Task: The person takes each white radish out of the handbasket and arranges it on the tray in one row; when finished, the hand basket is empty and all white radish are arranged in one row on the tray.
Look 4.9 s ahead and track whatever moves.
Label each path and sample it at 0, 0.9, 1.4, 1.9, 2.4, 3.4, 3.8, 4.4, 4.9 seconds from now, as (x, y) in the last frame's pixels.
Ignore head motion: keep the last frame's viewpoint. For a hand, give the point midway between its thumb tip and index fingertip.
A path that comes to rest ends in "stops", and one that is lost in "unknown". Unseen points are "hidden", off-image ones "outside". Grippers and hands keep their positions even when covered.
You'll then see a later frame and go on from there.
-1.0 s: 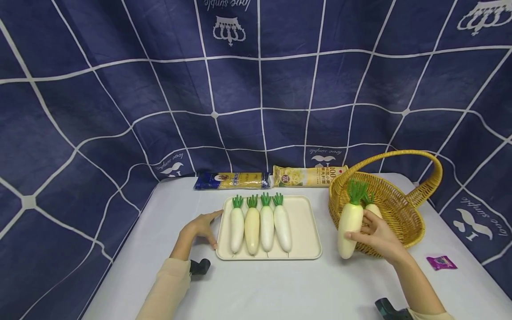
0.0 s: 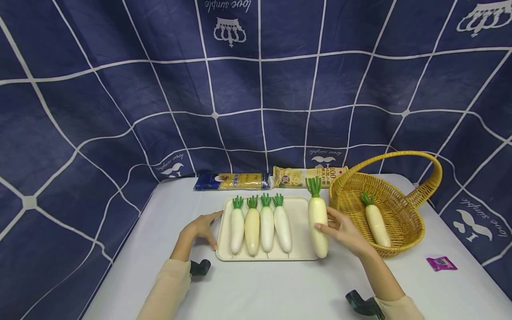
white radish with green leaves: (318, 224) (311, 225) (306, 228) (304, 229) (299, 229) (297, 230) stops
right hand: (317, 219) (309, 219) (303, 223) (300, 227) (296, 227) stops

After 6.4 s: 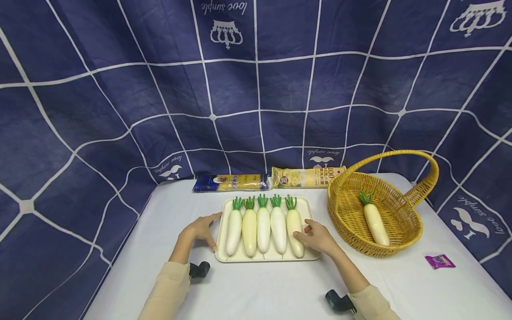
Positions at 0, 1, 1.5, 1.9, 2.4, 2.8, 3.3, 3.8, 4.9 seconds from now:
right hand: (299, 230) (339, 210) (358, 199) (367, 194) (375, 196) (377, 201) (373, 210) unknown

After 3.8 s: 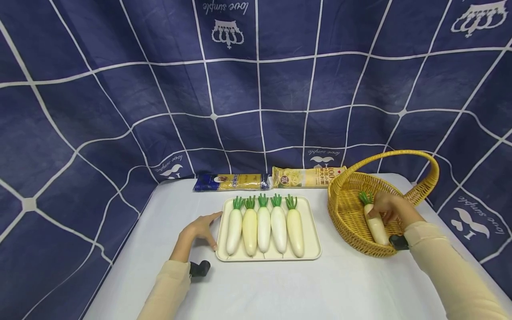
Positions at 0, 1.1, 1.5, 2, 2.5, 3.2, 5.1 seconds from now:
white radish with green leaves: hidden (375, 222) (373, 219) (368, 206) (366, 202) (364, 213) (345, 238)

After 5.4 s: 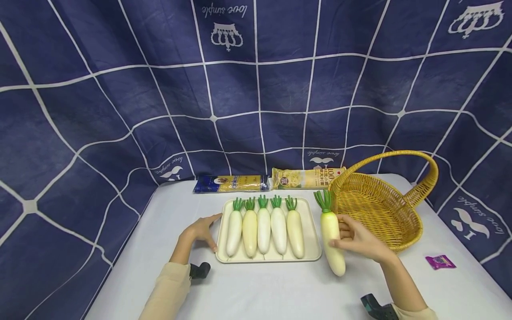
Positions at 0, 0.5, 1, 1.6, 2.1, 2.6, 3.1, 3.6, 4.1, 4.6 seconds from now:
white radish with green leaves: (332, 240) (313, 232) (311, 228) (311, 230) (308, 230) (308, 232) (308, 232) (308, 232) (307, 233) hidden
right hand: (330, 233) (310, 224) (310, 218) (311, 221) (309, 222) (308, 226) stops

